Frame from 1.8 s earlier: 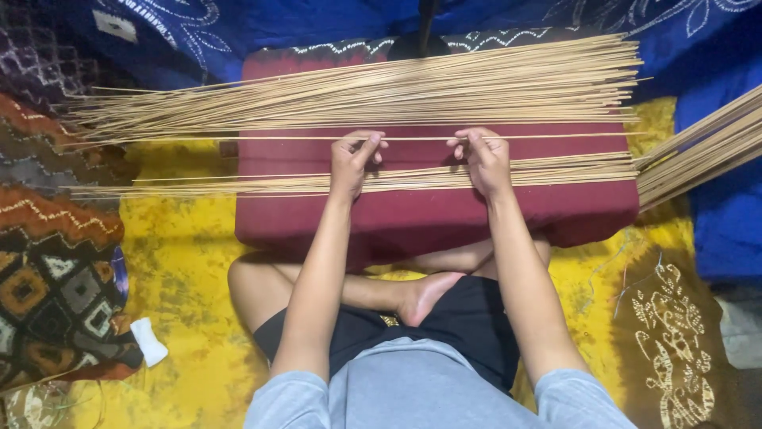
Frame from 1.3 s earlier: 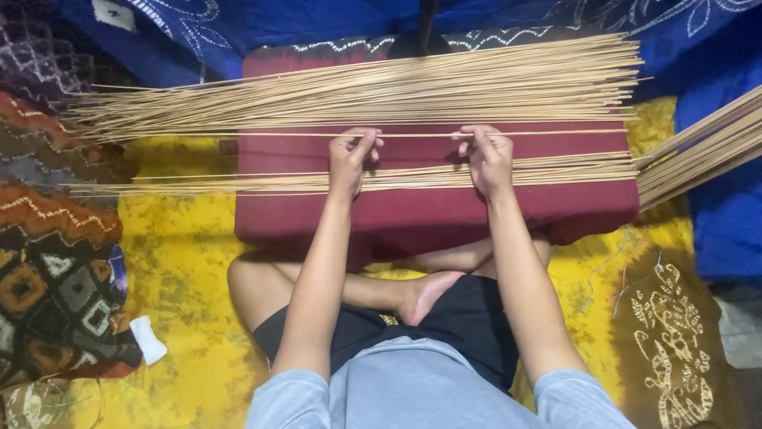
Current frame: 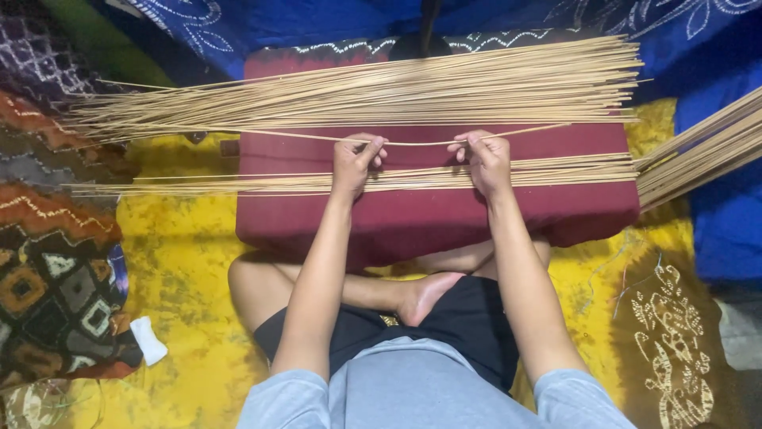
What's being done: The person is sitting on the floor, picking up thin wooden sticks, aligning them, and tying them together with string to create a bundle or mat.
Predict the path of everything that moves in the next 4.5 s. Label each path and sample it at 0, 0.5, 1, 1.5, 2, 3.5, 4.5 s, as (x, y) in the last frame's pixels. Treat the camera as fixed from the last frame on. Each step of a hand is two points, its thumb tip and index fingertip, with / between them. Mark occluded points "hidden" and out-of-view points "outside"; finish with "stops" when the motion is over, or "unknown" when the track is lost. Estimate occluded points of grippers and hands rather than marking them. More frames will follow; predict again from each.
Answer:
thin wooden stick: (298, 135) (286, 136) (282, 140) (296, 142) (319, 140) (380, 140) (413, 140)
right hand: (471, 133)/(457, 135) (475, 133)/(458, 130) (488, 126)/(478, 128) (489, 124)/(481, 125) (482, 126)/(472, 128) (481, 131)/(469, 135) (477, 131)/(468, 133)

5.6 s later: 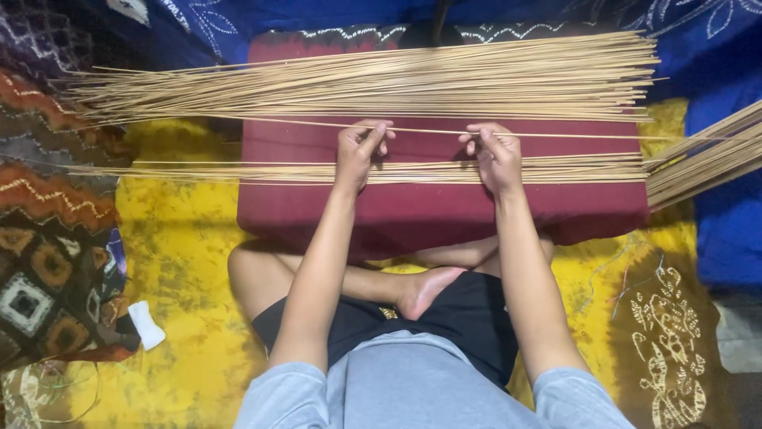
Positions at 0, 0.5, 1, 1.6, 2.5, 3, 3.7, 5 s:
thin wooden stick: (446, 132) (458, 131) (457, 131) (406, 124) (390, 137) (361, 192) (378, 193) hidden
left hand: (384, 123)/(390, 122) (391, 127)/(392, 121) (385, 121)/(392, 123) (376, 117)/(383, 117) (320, 127)/(329, 126) (321, 198)/(332, 198) (340, 208)/(342, 205) (359, 190)/(360, 178)
right hand: (483, 129)/(470, 127) (494, 124)/(483, 124) (489, 128)/(478, 124) (499, 120)/(485, 119) (523, 143)/(515, 141) (516, 163)/(507, 173) (508, 176)/(503, 175) (493, 193)/(498, 180)

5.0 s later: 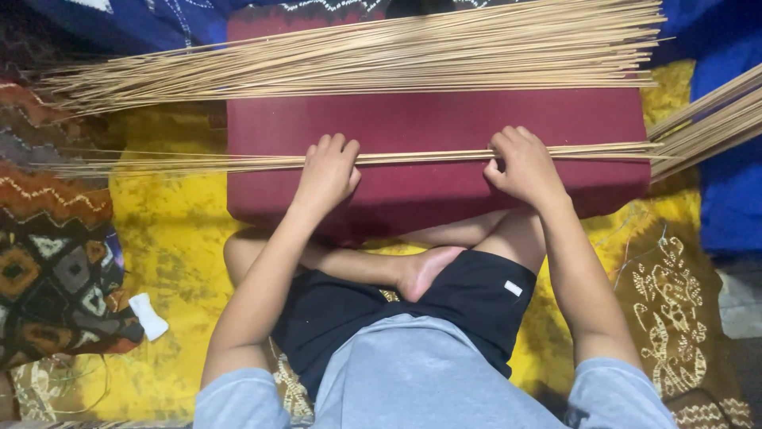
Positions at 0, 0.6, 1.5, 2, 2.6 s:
left hand: (352, 170)/(352, 158) (357, 171)/(352, 158) (472, 152)/(461, 155) (503, 155)/(496, 159) (410, 160)/(402, 155)
right hand: (491, 167)/(495, 153) (488, 168)/(493, 158) (609, 129)/(615, 110) (574, 168)/(578, 130) (537, 163)/(537, 137)

